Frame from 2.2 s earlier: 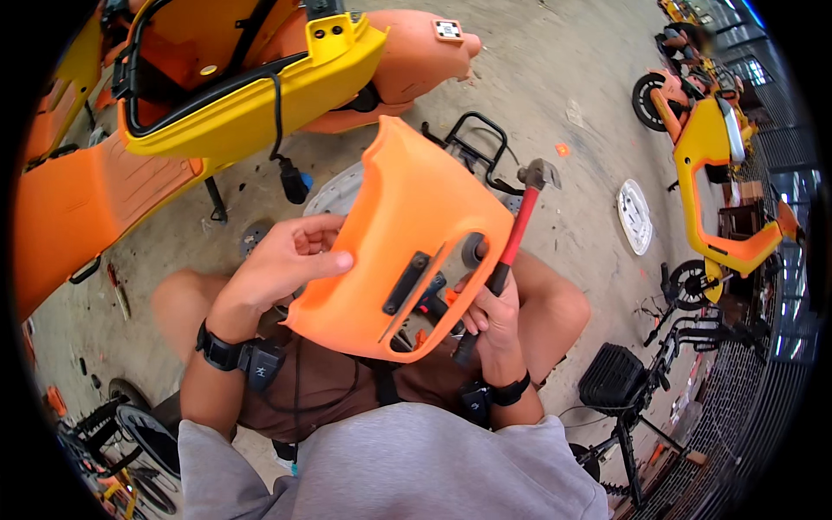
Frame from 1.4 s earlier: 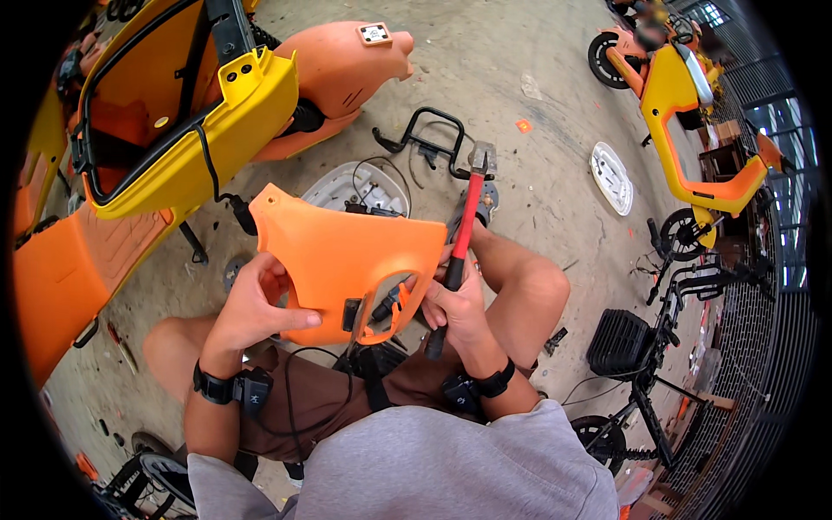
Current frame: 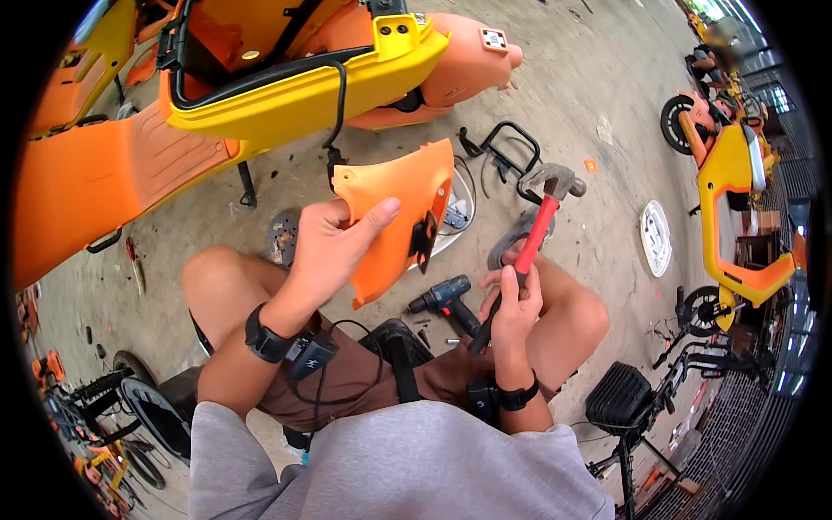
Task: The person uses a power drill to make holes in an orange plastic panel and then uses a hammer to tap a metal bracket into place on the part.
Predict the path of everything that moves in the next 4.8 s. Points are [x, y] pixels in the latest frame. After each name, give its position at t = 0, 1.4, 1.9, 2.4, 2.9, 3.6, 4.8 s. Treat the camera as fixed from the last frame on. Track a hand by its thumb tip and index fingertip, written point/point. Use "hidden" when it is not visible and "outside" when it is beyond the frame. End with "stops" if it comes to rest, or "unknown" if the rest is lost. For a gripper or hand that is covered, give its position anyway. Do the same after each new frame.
orange plastic panel with black bracket: [397, 218] [369, 214] [378, 206] [376, 194] [390, 191] [370, 175] [371, 183]
red-handled claw hammer: [529, 252] [443, 247] [449, 249] [455, 259] [466, 245] [443, 251] [433, 254]
left hand: [394, 208]/[377, 238] [362, 155]/[354, 175] [365, 157]/[360, 172] [363, 145]/[360, 177] [374, 170]/[364, 185] [387, 166]/[363, 192] [352, 153]/[338, 199]
right hand: [505, 267]/[505, 255] [443, 298]/[454, 262] [448, 303]/[460, 265] [449, 308]/[462, 272] [449, 296]/[466, 263] [432, 301]/[448, 266] [427, 304]/[442, 265]

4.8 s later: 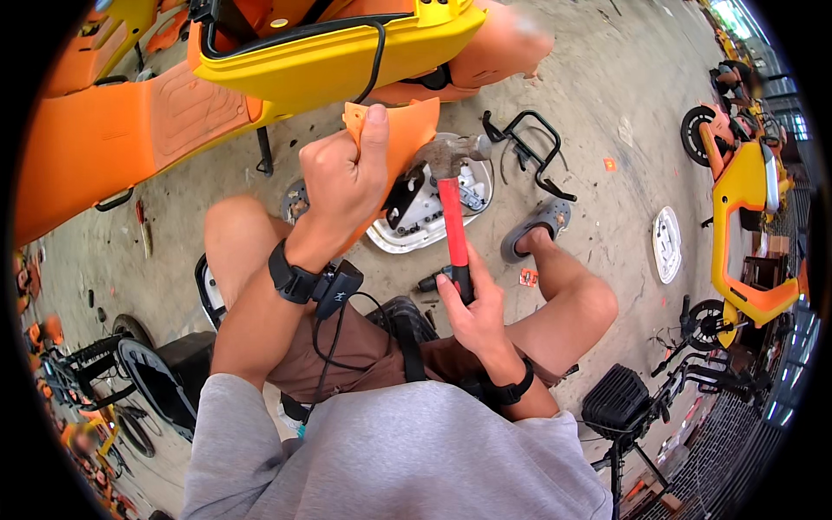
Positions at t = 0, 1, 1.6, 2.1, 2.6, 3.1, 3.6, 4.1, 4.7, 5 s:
orange plastic panel with black bracket: [400, 146] [398, 153] [397, 166] [410, 156] [412, 154] [411, 152] [410, 157] [394, 165] stops
red-handled claw hammer: [454, 227] [448, 233] [455, 239] [469, 251] [496, 239] [484, 243] [469, 241] [455, 247] [452, 245] [443, 239]
left hand: [385, 113]/[364, 160] [358, 117]/[355, 171] [340, 96]/[360, 150] [347, 93]/[368, 154] [363, 91]/[374, 167] [368, 95]/[372, 167] [371, 109]/[371, 176] [346, 107]/[351, 174] [334, 103]/[362, 159] [316, 103]/[356, 137]
right hand: [443, 278]/[461, 239] [435, 279]/[455, 241] [438, 288]/[460, 247] [447, 288]/[468, 252] [466, 285]/[486, 252] [458, 285]/[474, 255] [447, 288]/[466, 256] [440, 292]/[457, 257] [441, 289]/[457, 253] [435, 288]/[454, 246]

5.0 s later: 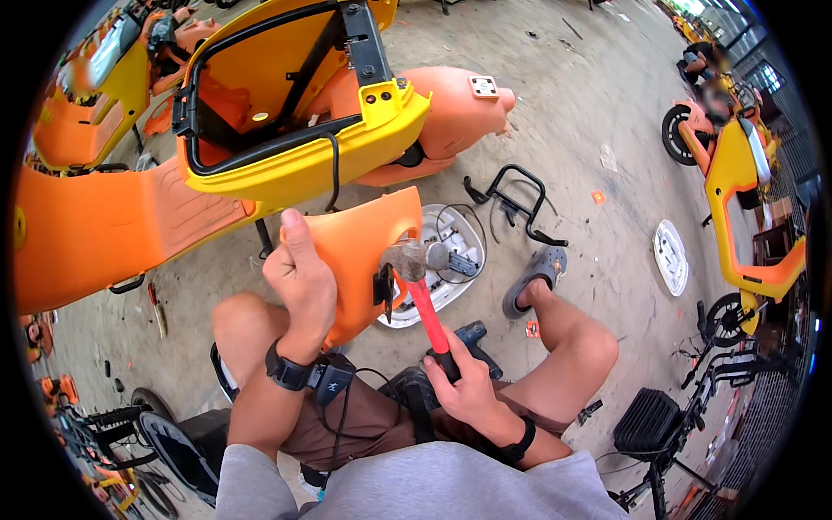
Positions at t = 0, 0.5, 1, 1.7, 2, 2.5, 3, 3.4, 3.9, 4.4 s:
orange plastic panel with black bracket: [364, 260] [365, 257] [379, 273] [415, 241] [423, 236] [430, 242] [416, 238] [422, 234] [426, 241] [417, 240]
red-handled claw hammer: [430, 316] [430, 312] [442, 314] [479, 307] [484, 306] [477, 312] [465, 304] [473, 308] stops
left hand: [291, 215]/[333, 238] [306, 202]/[335, 237] [383, 213]/[368, 241] [393, 278]/[372, 221] [394, 275]/[373, 229] [398, 291]/[390, 242] [377, 294]/[370, 236] [382, 276]/[384, 238] [386, 283]/[391, 251] [382, 272]/[388, 244]
right hand: [429, 361]/[441, 321] [433, 362]/[444, 318] [443, 361]/[445, 323] [466, 340]/[466, 311] [472, 335]/[472, 304] [466, 332]/[465, 308] [452, 331]/[451, 309] [461, 329]/[460, 302] [461, 331]/[460, 307] [461, 332]/[458, 308]

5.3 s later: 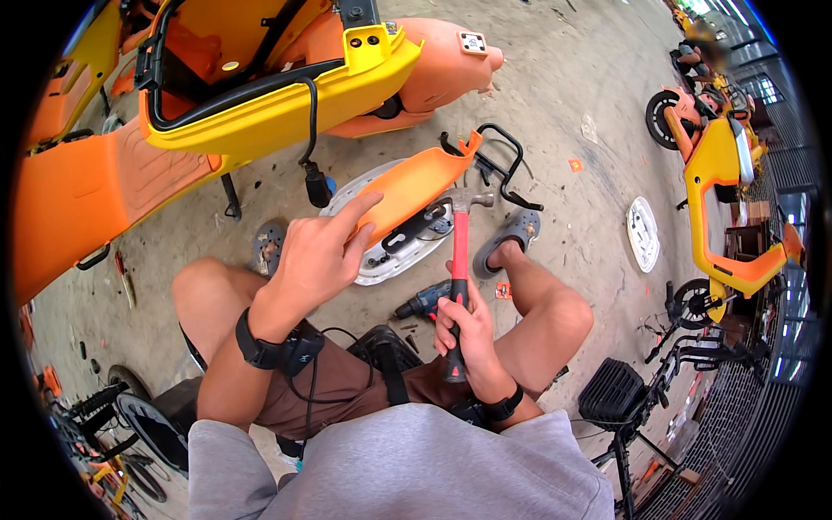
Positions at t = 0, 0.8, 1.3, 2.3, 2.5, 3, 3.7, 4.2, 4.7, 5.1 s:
orange plastic panel with black bracket: [411, 192] [417, 182] [415, 180] [385, 179] [386, 180] [405, 186] [400, 192] [400, 192] [403, 203] [413, 189]
red-handled claw hammer: [460, 270] [467, 266] [467, 262] [505, 260] [494, 261] [463, 265] [447, 272] [460, 268] [461, 268] [467, 269]
left hand: [365, 230]/[376, 195] [365, 225]/[378, 198] [367, 225]/[381, 201] [335, 217]/[346, 197] [339, 218]/[351, 200] [348, 225]/[362, 208] [350, 234]/[370, 218] [352, 219]/[362, 208] [357, 214]/[362, 199] [364, 217]/[363, 190]
right hand: [442, 301]/[448, 265] [453, 296]/[454, 263] [455, 292]/[457, 261] [490, 279]/[492, 262] [481, 282]/[482, 261] [450, 296]/[455, 260] [426, 306]/[439, 264] [444, 306]/[452, 262] [446, 303]/[449, 262] [456, 297]/[453, 262]

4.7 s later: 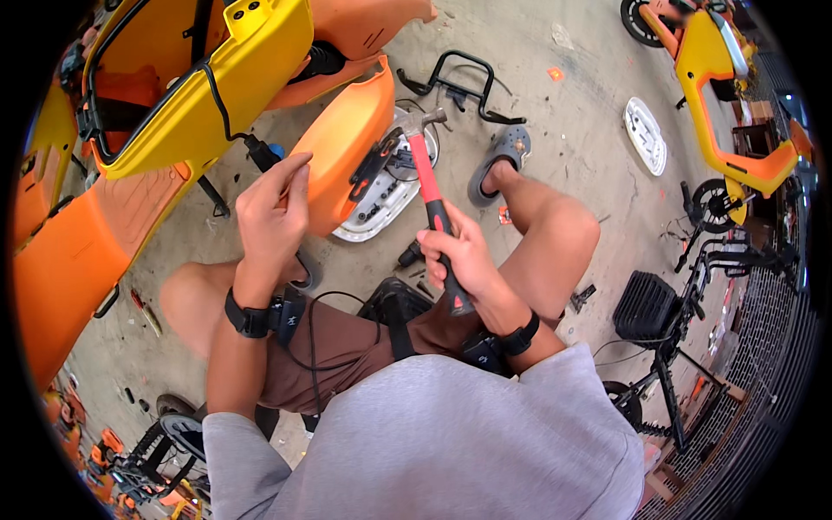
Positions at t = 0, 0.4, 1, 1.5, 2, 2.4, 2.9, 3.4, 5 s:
orange plastic panel with black bracket: [347, 146] [354, 129] [347, 124] [347, 123] [336, 100] [273, 91] [305, 110] [393, 172] [397, 115]
red-handled claw hammer: [433, 198] [439, 196] [439, 191] [436, 191] [438, 187] [419, 152] [475, 112] [451, 55] [454, 191]
left hand: [303, 171]/[305, 155] [311, 172]/[305, 146] [303, 170]/[288, 139] [322, 184]/[289, 133] [330, 173]/[262, 105] [281, 174]/[223, 137] [247, 187]/[236, 181] [341, 239]/[319, 227] [337, 195]/[289, 134]
right hand: [422, 238]/[422, 195] [432, 229]/[425, 193] [431, 231]/[427, 190] [427, 237]/[429, 187] [421, 260]/[437, 193] [414, 245]/[422, 171] [430, 196]/[462, 125] [421, 154]/[439, 112] [439, 139]/[437, 146]

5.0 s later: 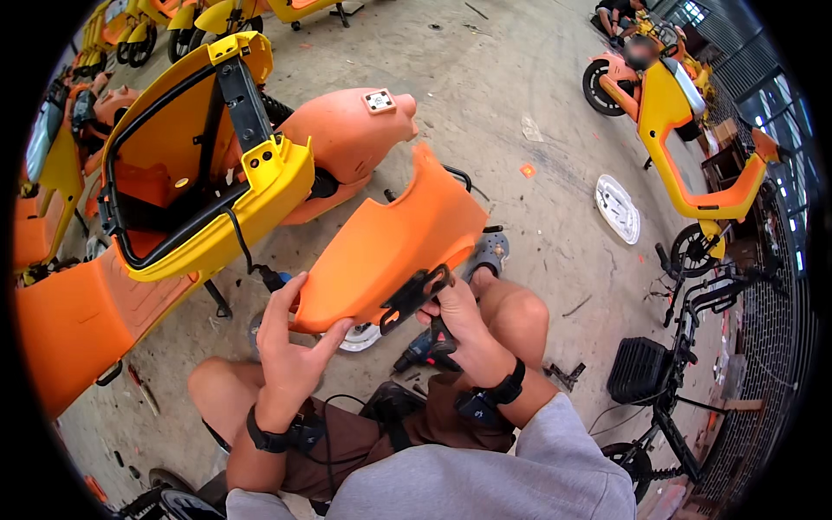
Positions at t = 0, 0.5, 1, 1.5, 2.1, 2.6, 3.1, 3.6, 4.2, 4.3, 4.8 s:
orange plastic panel with black bracket: [390, 253] [378, 235] [363, 242] [368, 245] [366, 248] [367, 248] [371, 248] [373, 246] [374, 244] [375, 244] [381, 237]
red-handled claw hammer: [441, 312] [439, 305] [437, 273] [434, 277] [433, 277] [433, 275] [438, 277] [439, 276] [441, 274] [442, 272] [448, 268]
left hand: [344, 324]/[303, 273] [341, 317]/[297, 268] [335, 309]/[299, 270] [336, 316]/[300, 276] [334, 315]/[300, 276] [333, 314]/[301, 278] [336, 310]/[303, 276] [338, 310]/[306, 277] [340, 309]/[293, 256] [337, 307]/[289, 252] [411, 341]/[424, 314]
right hand: [426, 270]/[424, 273] [415, 277]/[420, 271] [417, 278]/[417, 269] [411, 283]/[414, 276] [409, 284]/[414, 277] [410, 283]/[414, 281] [418, 278]/[420, 275] [418, 279]/[419, 278] [421, 276]/[422, 274] [424, 274]/[425, 272] [430, 270]/[430, 273]

